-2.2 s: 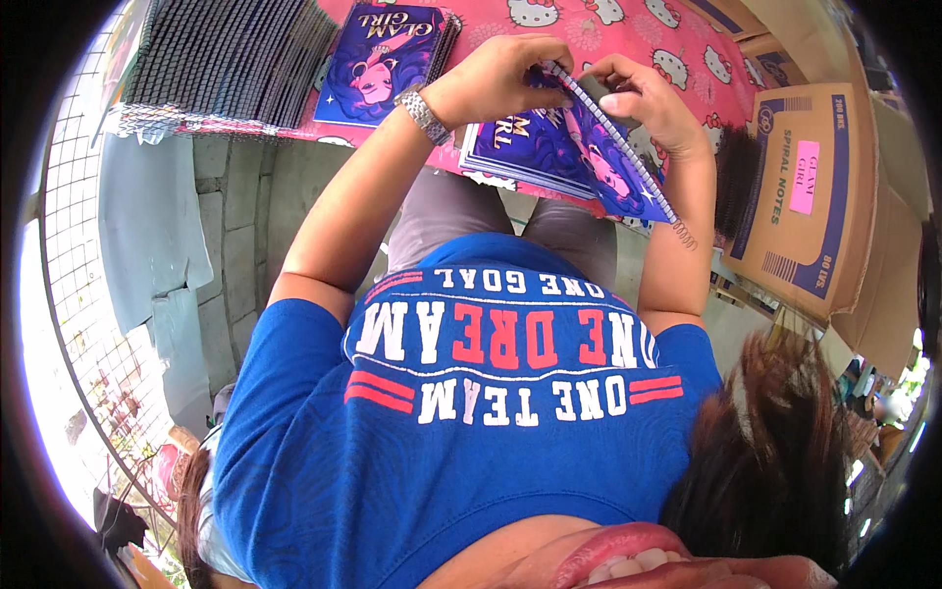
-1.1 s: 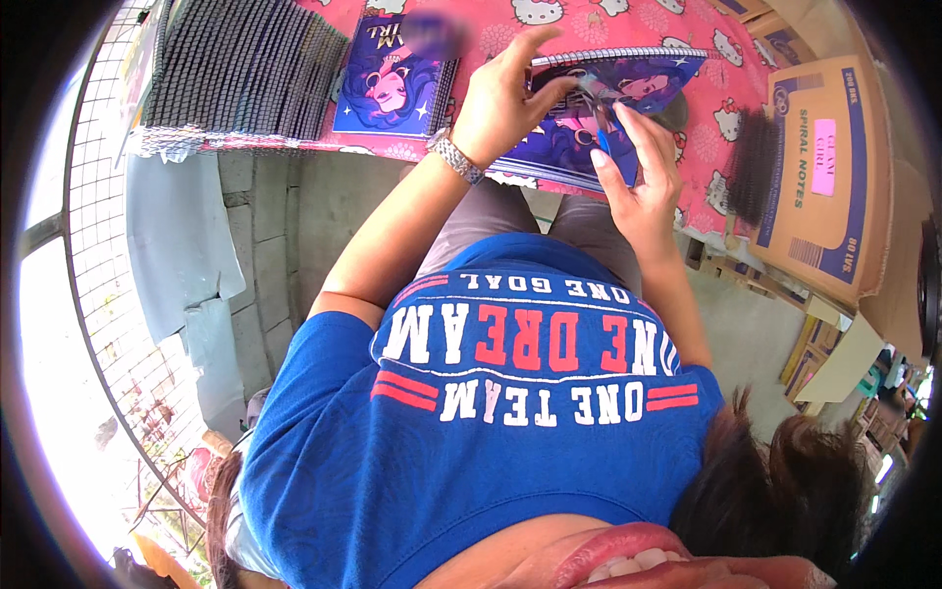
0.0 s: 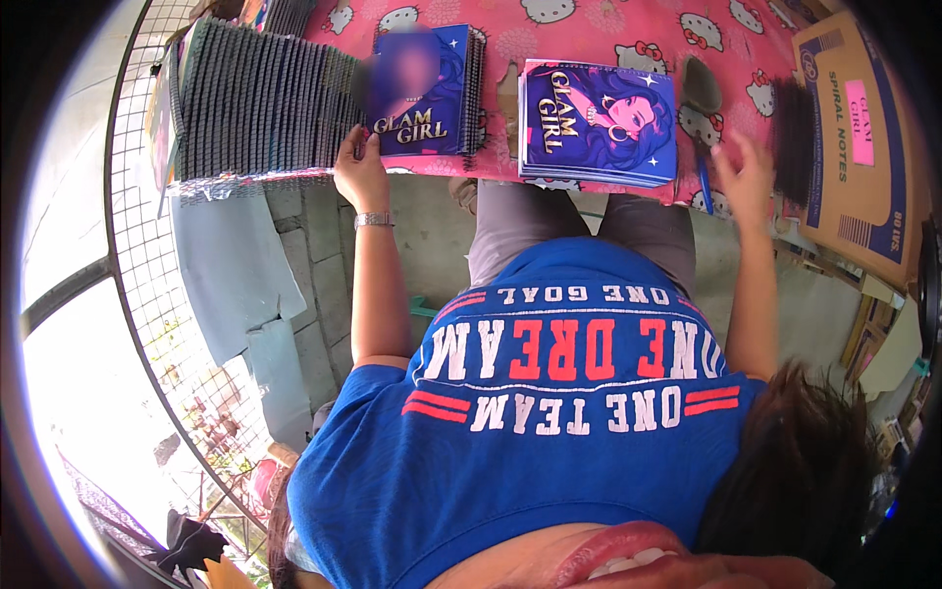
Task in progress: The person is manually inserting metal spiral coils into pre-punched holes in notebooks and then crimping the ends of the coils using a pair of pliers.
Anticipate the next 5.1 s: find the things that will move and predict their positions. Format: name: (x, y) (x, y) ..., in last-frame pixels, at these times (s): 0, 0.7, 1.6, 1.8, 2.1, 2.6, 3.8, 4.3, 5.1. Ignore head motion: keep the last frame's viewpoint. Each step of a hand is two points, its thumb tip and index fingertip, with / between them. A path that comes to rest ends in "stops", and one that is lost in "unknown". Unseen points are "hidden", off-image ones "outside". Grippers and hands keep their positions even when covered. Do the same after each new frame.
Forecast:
purple Glam Girl notebook: (599, 121) (606, 124) (601, 114) (598, 120) (599, 123) (600, 115) (606, 112) (566, 86) (555, 85)
black metal spiral coil: hidden hidden (693, 154) (689, 150) (688, 145) hidden (710, 164) (695, 173) (713, 191)
left hand: (372, 135)/(359, 127) (608, 77)/(610, 59) (601, 67)/(600, 51) (599, 75)/(599, 61) (599, 78)/(599, 63) (604, 71)/(611, 49) (603, 88)/(649, 68) (624, 92)/(650, 87) (644, 129)/(658, 115)
right hand: (720, 147)/(733, 132) (805, 107)/(806, 92) (690, 130)/(681, 110) (679, 119)/(669, 97) (676, 113)/(666, 91) (672, 87)/(674, 54) (699, 138)/(696, 106) (651, 160)/(685, 100) (687, 163)/(683, 135)

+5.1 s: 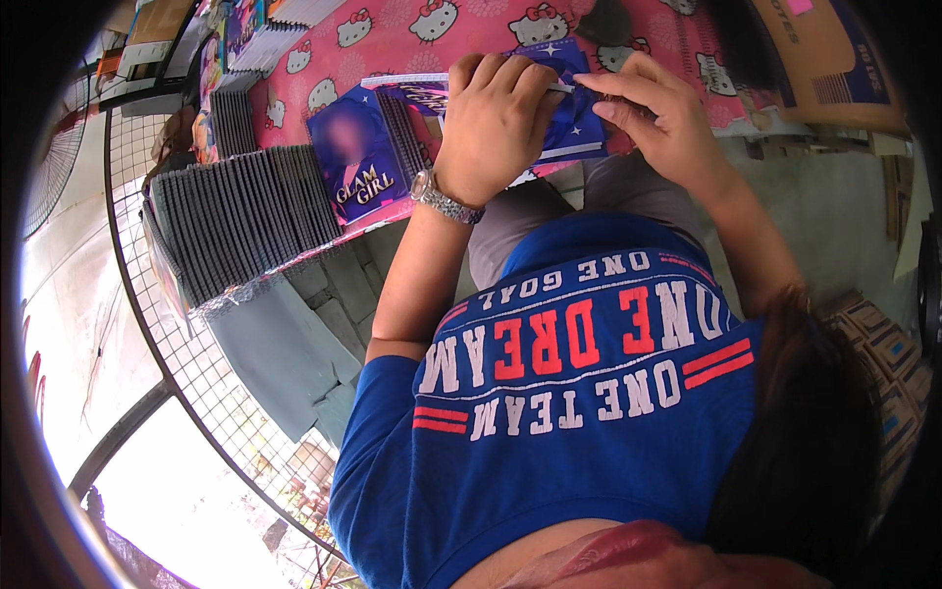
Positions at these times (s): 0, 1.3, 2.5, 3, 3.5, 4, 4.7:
purple Glam Girl notebook: (456, 97) (487, 89) (487, 96) (486, 104) (490, 98) (481, 99) (492, 94)
gray-green rubber pad: (605, 21) (605, 21) (621, 12) (565, 116) hidden hidden (588, 116)
black metal spiral coil: (640, 121) (644, 112) (676, 179) (643, 166) hidden hidden hidden
left hand: (547, 96)/(551, 76) (555, 90)/(501, 66) (544, 128)/(521, 95) (556, 141)/(520, 109) (576, 127)/(538, 98) (569, 124)/(527, 108) (576, 112)/(539, 80)
right hand: (602, 107)/(579, 82) (584, 92)/(583, 70) (607, 35)/outside (628, 125)/(576, 96) (675, 100)/(609, 69) (594, 89)/(529, 58) (637, 78)/(581, 72)

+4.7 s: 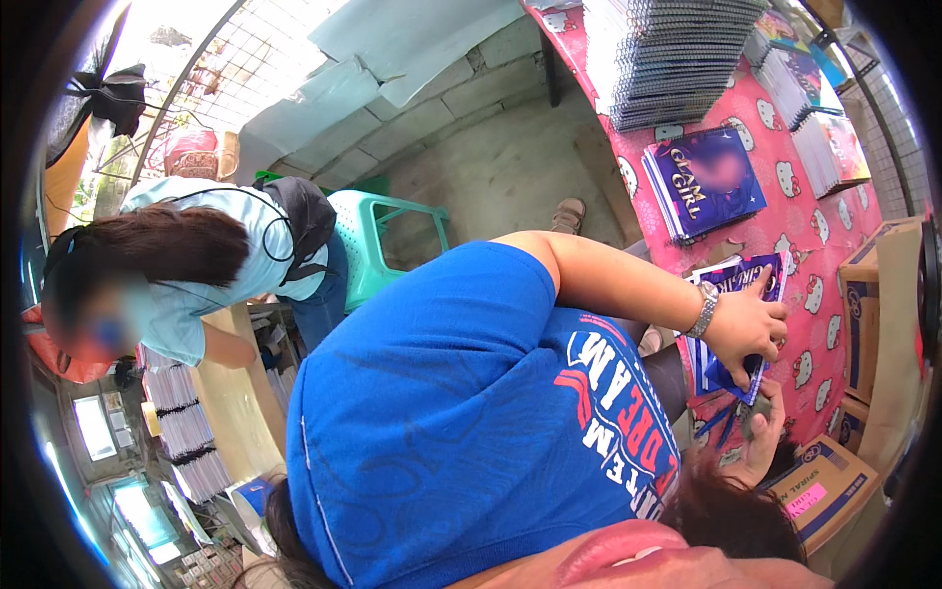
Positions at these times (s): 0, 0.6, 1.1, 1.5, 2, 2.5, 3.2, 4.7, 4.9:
purple Glam Girl notebook: (754, 324) (763, 328) (760, 329) (753, 337) (752, 354) (753, 350) (758, 353) (783, 301) (785, 310)
gray-green rubber pad: (755, 417) (772, 418) (762, 395) (770, 386) (779, 389) (795, 374) (787, 327) (778, 381) (778, 381)
black metal spiral coil: hidden hidden (733, 447) (739, 450) (744, 420) (754, 403) (768, 364) (798, 286) (798, 297)
left hand: (737, 388)/(759, 362) (741, 388)/(762, 366) (743, 386)/(769, 371) (740, 385)/(774, 361) (747, 361)/(774, 339) (762, 311)/(787, 300) (767, 315)/(783, 292) (766, 281)/(765, 266) (761, 280)/(766, 265)
right hand: (769, 444)/(763, 394) (779, 422)/(775, 373) (776, 411)/(771, 377) (781, 390)/(769, 365) (783, 385)/(777, 354) (805, 372)/(789, 335) (803, 325)/(787, 307) (712, 332)/(724, 323) (663, 359)/(669, 338)

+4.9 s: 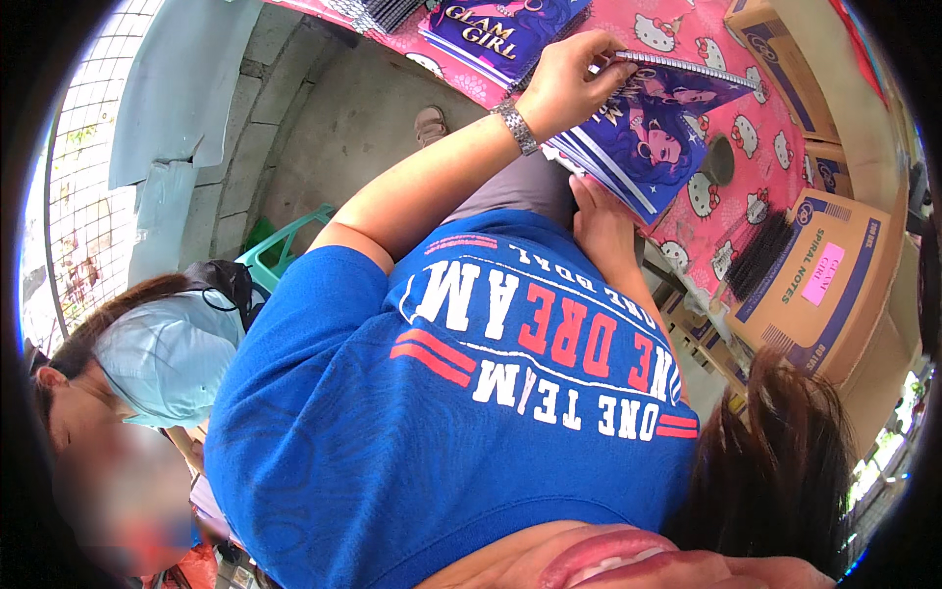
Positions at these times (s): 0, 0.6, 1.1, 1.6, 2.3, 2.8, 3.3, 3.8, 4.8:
purple Glam Girl notebook: (677, 85) (686, 105) (685, 103) (685, 91) (569, 39) (516, 22) (510, 28) (499, 15) (499, 15)
purple Glam Girl notebook: (640, 143) (640, 143) (640, 143) (640, 143) (640, 143) (640, 143) (640, 143) (660, 122) (659, 100)
blue-handled pliers: hidden (567, 190) (630, 138) (650, 127) (704, 229) (691, 229) stops
black metal spiral coil: (684, 65) (696, 81) (694, 86) (693, 79) (595, 55) (549, 50) stops
black metal spiral coil: hidden hidden hidden hidden hidden hidden hidden (750, 227) (736, 210)
left hand: (627, 70)/(623, 52) (625, 68)/(620, 56) (619, 75)/(624, 66) (624, 85)/(625, 74) outside (510, 12)/outside (549, 3)/outside (661, 91)/(672, 77) (695, 157)/(705, 142)
right hand: (584, 206)/(574, 184) (557, 205)/(564, 197) (618, 128)/(643, 119) (628, 135)/(656, 110) (711, 199)/(717, 183) (740, 203)/(753, 206) (780, 217)/(779, 206) (743, 209)/(750, 195) (727, 186)/(733, 167)

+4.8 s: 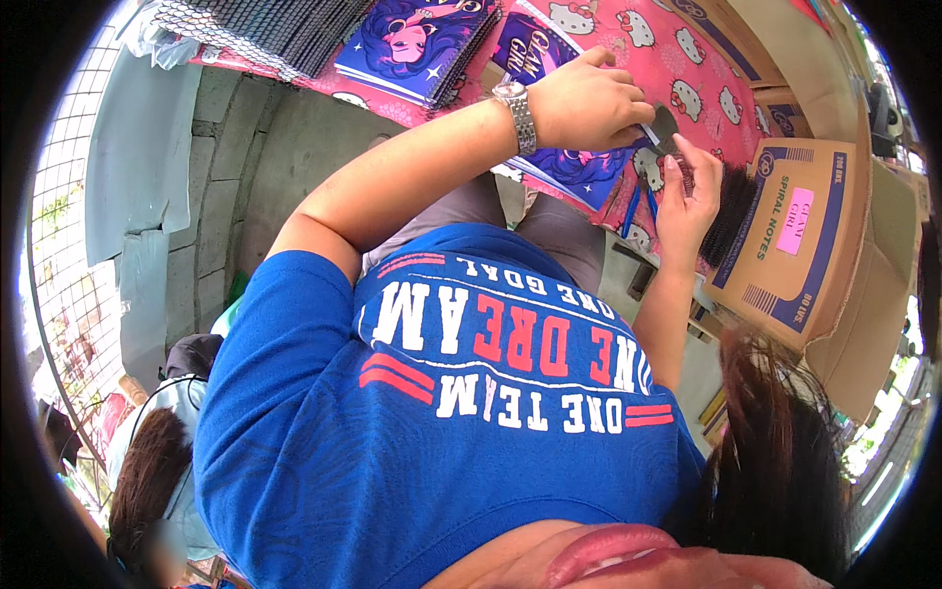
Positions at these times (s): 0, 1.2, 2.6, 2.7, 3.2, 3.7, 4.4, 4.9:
purple Glam Girl notebook: (567, 88) (565, 88) (571, 124) (570, 120) (585, 130) (604, 133) (623, 143) (634, 148)
gray-green rubber pad: (662, 127) hidden (679, 194) (660, 183) (680, 187) (694, 149) (661, 141) (647, 111)
black metal spiral coil: (686, 180) (681, 190) (656, 240) (660, 245) (660, 236) (674, 201) (660, 201) (661, 176)
left hand: (632, 136)/(640, 118) (642, 150)/(656, 141) (611, 184)/(621, 146) (607, 184)/(621, 147) (601, 183)/(615, 138) (590, 133)/(602, 103) (587, 117)/(617, 93) (578, 95)/(581, 65)
right hand: (672, 157)/(674, 137) (665, 162)/(672, 134) (718, 232)/(670, 170) (670, 213)/(640, 161) (715, 229)/(667, 156) (726, 189)/(675, 127) (663, 150)/(638, 105) (659, 143)/(627, 92)

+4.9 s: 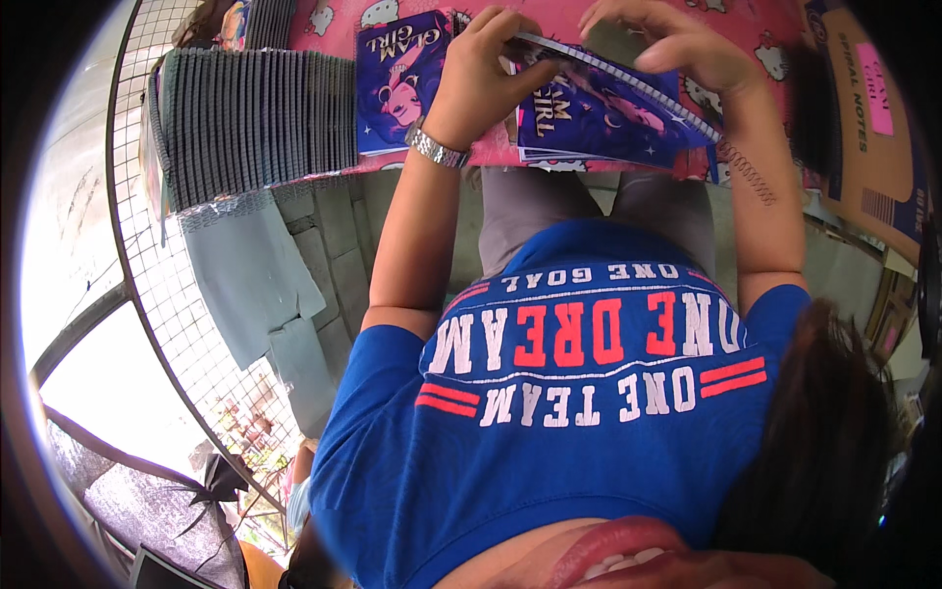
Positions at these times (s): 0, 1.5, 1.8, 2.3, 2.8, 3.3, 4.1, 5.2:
purple Glam Girl notebook: (615, 100) (613, 93) (623, 103) (634, 121) (636, 120) (620, 120) (599, 73) (598, 66)
gray-green rubber pad: (618, 44) hidden hidden (688, 34) (675, 32) (623, 48) (625, 26) (711, 38)
black metal spiral coil: (674, 106) (628, 68) (632, 77) (671, 120) (674, 120) (655, 123) (604, 41) (603, 45)
left hand: (555, 66)/(535, 39) (545, 75)/(532, 59) (552, 87)/(540, 60) (566, 83)/(556, 58) (567, 78)/(559, 56) (553, 79)/(548, 53) (537, 67)/(527, 55) (538, 83)/(520, 64)
right hand: (645, 75)/(589, 38) (581, 80)/(586, 53) (584, 44)/(579, 38) (687, 6)/(688, 5) (667, 48)/(681, 31) (637, 59)/(588, 50) (618, 25)/(602, 8) (561, 70)/(544, 51)

